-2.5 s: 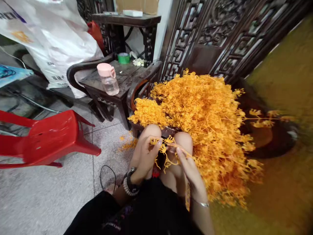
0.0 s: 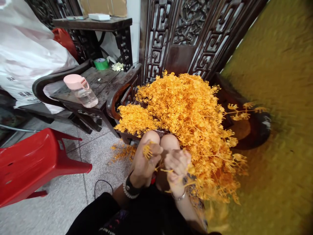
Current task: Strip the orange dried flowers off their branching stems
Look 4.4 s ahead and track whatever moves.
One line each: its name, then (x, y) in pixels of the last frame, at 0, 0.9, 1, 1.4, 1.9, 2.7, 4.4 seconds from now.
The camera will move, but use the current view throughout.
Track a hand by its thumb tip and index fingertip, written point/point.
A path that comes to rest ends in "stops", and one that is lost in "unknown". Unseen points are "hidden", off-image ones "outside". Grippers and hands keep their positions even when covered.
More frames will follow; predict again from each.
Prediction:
small orange flower stem: (180, 175) (159, 167) (159, 167) (158, 160) (162, 157) (167, 148) (253, 195)
left hand: (152, 142)/(154, 153) (162, 147)/(164, 152) (162, 146)/(164, 153) (137, 130)/(137, 137) (132, 118)/(127, 113) (170, 159)/(166, 143) (120, 119)/(122, 117)
right hand: (185, 148)/(180, 163) (162, 145)/(162, 153) (161, 144)/(161, 152) (165, 142)/(164, 151) (169, 142)/(168, 152) (172, 139)/(163, 138) (273, 186)/(264, 186)

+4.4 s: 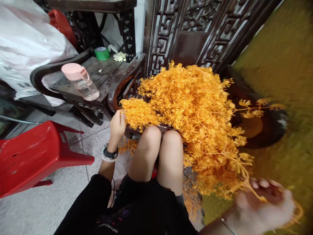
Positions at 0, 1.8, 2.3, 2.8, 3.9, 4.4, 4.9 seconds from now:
long branching orange flower stem: hidden hidden hidden (207, 173) (189, 152) (272, 178) (269, 170)
left hand: (121, 114)/(124, 112) (204, 170)/(198, 171) (205, 169)/(211, 176) (208, 168)/(199, 180) unknown

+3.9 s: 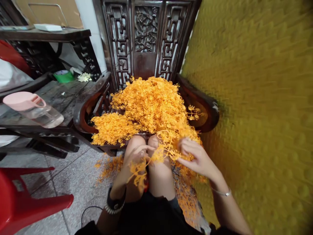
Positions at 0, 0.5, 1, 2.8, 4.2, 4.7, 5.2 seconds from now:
long branching orange flower stem: (160, 150) (216, 151) (214, 145) hidden hidden hidden (217, 92)
right hand: (176, 157)/(188, 157) (233, 170)/(251, 196) (250, 168)/(251, 182) unknown

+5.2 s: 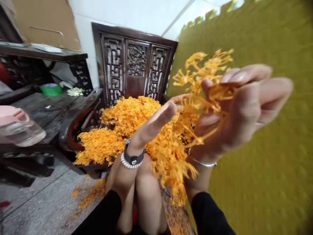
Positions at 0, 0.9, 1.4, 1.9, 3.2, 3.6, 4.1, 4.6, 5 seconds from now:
long branching orange flower stem: (188, 121) (146, 135) (145, 134) (151, 134) (150, 152) (147, 158) (147, 155) (133, 156) (129, 149)
left hand: (174, 107)/(195, 98) (161, 111)/(155, 112) (148, 95)/(147, 109) (138, 97)/(152, 108) (93, 127)/(94, 125) (92, 130)/(90, 130) (93, 143)/(89, 139) (99, 145)/(105, 142) (138, 136)/(125, 119)
right hand: (233, 84)/(240, 103) (150, 123)/(148, 118) (152, 114)/(155, 126) (158, 114)/(162, 126) (174, 117)/(174, 130) (166, 118)/(167, 129) (167, 117)/(166, 126) (144, 116)/(134, 126) (134, 128)/(124, 119)

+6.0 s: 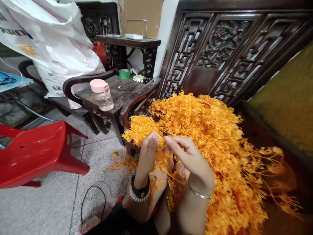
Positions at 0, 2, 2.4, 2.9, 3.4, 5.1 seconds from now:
long branching orange flower stem: (165, 160) (167, 148) (169, 137) (176, 135) (174, 138) hidden
handful of orange flower heads: hidden hidden (161, 157) (170, 148) (171, 155) hidden
right hand: (162, 143)/(166, 156) (180, 129)/(180, 147) (201, 129)/(195, 146) (212, 138)/(194, 152) (206, 138)/(183, 148) unknown

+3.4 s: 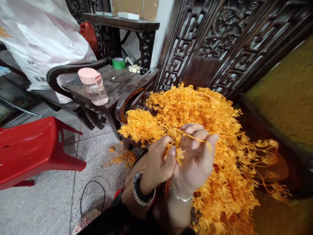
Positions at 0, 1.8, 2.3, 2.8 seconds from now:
long branching orange flower stem: (179, 136) hidden (227, 179) (194, 163)
handful of orange flower heads: (174, 153) hidden (176, 164) (165, 160)

